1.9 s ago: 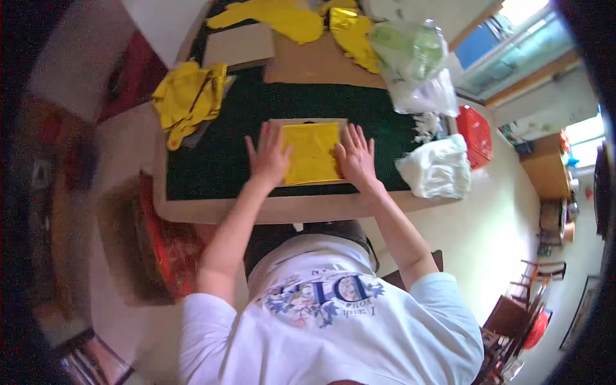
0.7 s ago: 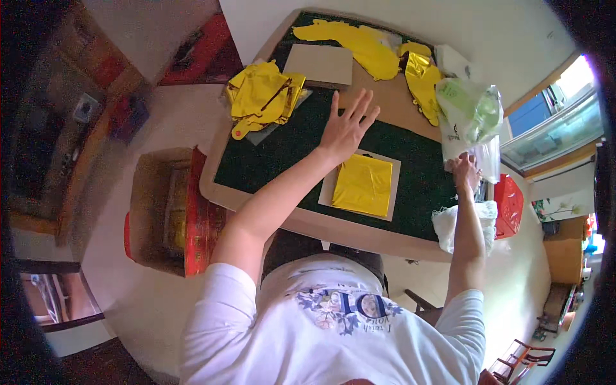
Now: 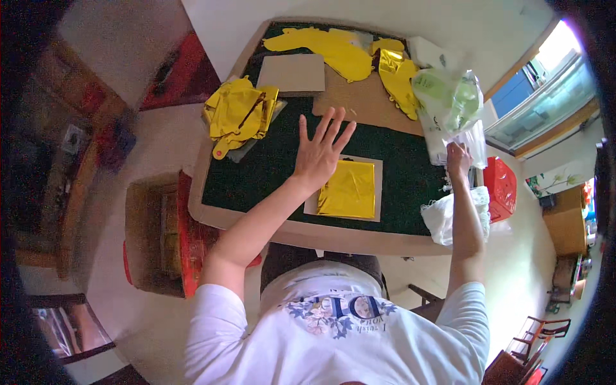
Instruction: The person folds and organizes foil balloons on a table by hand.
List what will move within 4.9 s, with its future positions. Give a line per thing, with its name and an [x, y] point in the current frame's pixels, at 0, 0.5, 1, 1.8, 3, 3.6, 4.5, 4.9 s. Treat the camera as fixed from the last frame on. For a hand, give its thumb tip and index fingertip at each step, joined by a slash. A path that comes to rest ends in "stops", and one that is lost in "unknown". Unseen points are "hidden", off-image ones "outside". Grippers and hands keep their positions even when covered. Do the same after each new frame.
clear plastic bag with printed warning: hidden [456, 146] [339, 158] [332, 185] [343, 126] [339, 123] stops
left hand: [335, 148]/[353, 123] [318, 187]/[316, 183] [296, 176]/[325, 178] [297, 183]/[309, 176] [310, 142]/[313, 120] [306, 160]/[316, 145] [317, 140]/[325, 130] [319, 149]/[321, 143]
right hand: [449, 146]/[449, 145] [456, 162]/[457, 159] [386, 207]/[374, 196] [370, 199]/[357, 186] [385, 155]/[390, 148] [380, 170]/[383, 166] [394, 176]/[396, 172] [396, 172]/[397, 169]

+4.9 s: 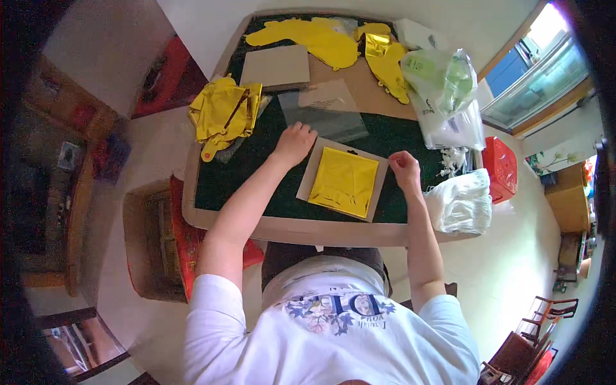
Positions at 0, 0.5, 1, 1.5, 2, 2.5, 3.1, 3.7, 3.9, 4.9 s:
folded gold foil balloon: [344, 182] [338, 184] [334, 184] [336, 185] [339, 187] [336, 188] [334, 191] [334, 188] [333, 188] [334, 170]
cardboard backing card: [343, 179] [336, 182] [333, 182] [334, 182] [337, 184] [334, 185] [333, 187] [332, 185] [332, 184] [333, 168]
clear plastic bag with printed warning: [322, 111] [330, 119] [334, 125] [331, 124] [335, 131] [336, 139] [334, 167] [333, 180] [332, 180] [333, 171]
left hand: [308, 142]/[310, 136] [313, 142]/[314, 139] [312, 150]/[312, 150] [317, 151]/[316, 148] [319, 162]/[320, 158] [308, 165]/[308, 162] [300, 190]/[300, 190] [300, 213]/[295, 187] [306, 217]/[300, 188] [303, 199]/[290, 183]
right hand: [390, 159]/[391, 156] [379, 159]/[384, 152] [371, 177]/[375, 169] [370, 173]/[372, 166] [373, 172]/[377, 169] [370, 169]/[371, 166] [370, 197]/[370, 194] [374, 208]/[377, 194] [369, 207]/[376, 189] [367, 195]/[368, 202]

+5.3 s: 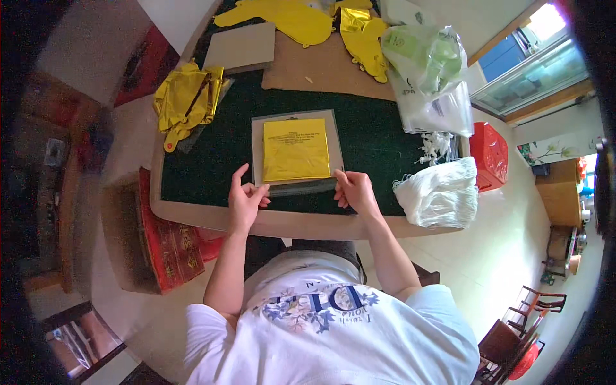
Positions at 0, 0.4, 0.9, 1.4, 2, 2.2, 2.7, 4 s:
thin plastic straw: hidden hidden hidden hidden hidden [368, 177] [345, 187] [333, 178]
left hand: [265, 186]/[249, 166] [264, 186]/[257, 173] [268, 180]/[264, 175] [264, 191]/[259, 186] [319, 207]/[320, 200] [327, 182]/[326, 173] [326, 177]/[323, 166] [321, 200]/[322, 196]
right hand: [335, 172]/[338, 188] [334, 177]/[338, 183] [292, 217]/[287, 196] [429, 144]/[427, 144] [444, 158]/[453, 158] [374, 192]/[378, 194] [348, 203]/[356, 206] [346, 191]/[342, 187]

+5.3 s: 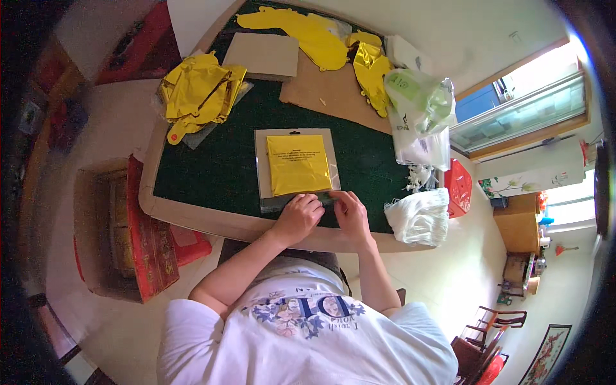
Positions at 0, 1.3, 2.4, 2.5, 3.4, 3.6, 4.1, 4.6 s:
folded gold foil balloon: [298, 164] [298, 162] [299, 163] [300, 163] [301, 156] [302, 151] [303, 148] [303, 153]
cardboard backing card: [296, 162] [297, 160] [297, 161] [298, 161] [299, 154] [300, 150] stops
clear plastic bag with printed warning: [297, 167] [297, 166] [297, 167] [298, 167] [299, 160] [300, 155] [301, 151] [300, 150]
left hand: [318, 215]/[319, 211] [328, 208]/[329, 205] [293, 183]/[292, 182] [286, 180]/[284, 178] [283, 182]/[280, 168] [284, 175]/[280, 165] [284, 168]/[281, 164] [283, 167]/[280, 161]
right hand: [339, 203]/[334, 194] [337, 194]/[339, 197] [343, 193]/[344, 197] [343, 192]/[345, 195] [313, 203]/[308, 189] [309, 200]/[304, 183] [297, 190]/[296, 172] [308, 185]/[300, 166]

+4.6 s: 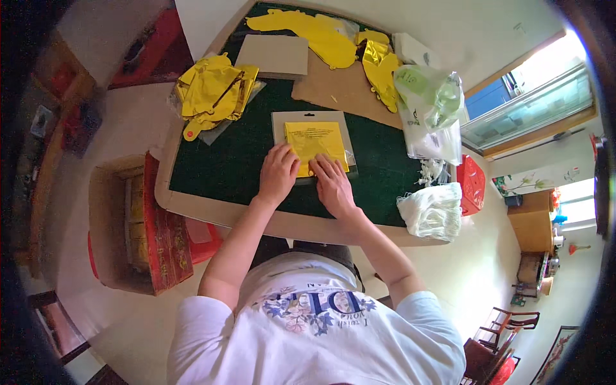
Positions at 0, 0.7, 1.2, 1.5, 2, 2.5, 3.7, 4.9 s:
folded gold foil balloon: [316, 148] [319, 162] [322, 174] [318, 179] stops
left hand: [296, 162]/[293, 156] [294, 158]/[292, 153] [291, 158]/[288, 150] [278, 172]/[280, 166] [279, 181]/[286, 171] [280, 176]/[287, 164] [280, 171]/[286, 163] [294, 180]/[294, 164]
right hand: [321, 180]/[313, 161] [324, 191]/[314, 173] [328, 205]/[318, 186] [323, 190]/[317, 170] [311, 167]/[311, 150] [312, 167]/[311, 149] [304, 173]/[303, 152] [304, 174]/[303, 153]

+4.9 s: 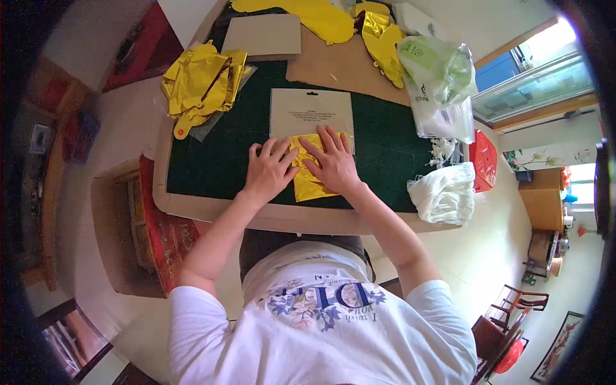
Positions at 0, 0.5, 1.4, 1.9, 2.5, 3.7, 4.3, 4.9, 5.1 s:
folded gold foil balloon: [319, 167] [319, 165] [320, 164] [318, 156] [316, 156] [316, 146] [316, 134] stops
left hand: [296, 168]/[295, 151] [289, 168]/[295, 147] [313, 199]/[312, 189] [304, 187]/[302, 179] [325, 190]/[324, 179] [289, 178]/[286, 164] [288, 165]/[282, 160] [299, 162]/[298, 146] [305, 160]/[308, 140]
right hand: [307, 160]/[304, 138] [307, 159]/[304, 137] [307, 158]/[303, 136] [307, 153]/[303, 135] [312, 149]/[305, 131] [348, 180]/[352, 169] [345, 168]/[351, 161] [342, 160]/[345, 153] [337, 162]/[339, 146]

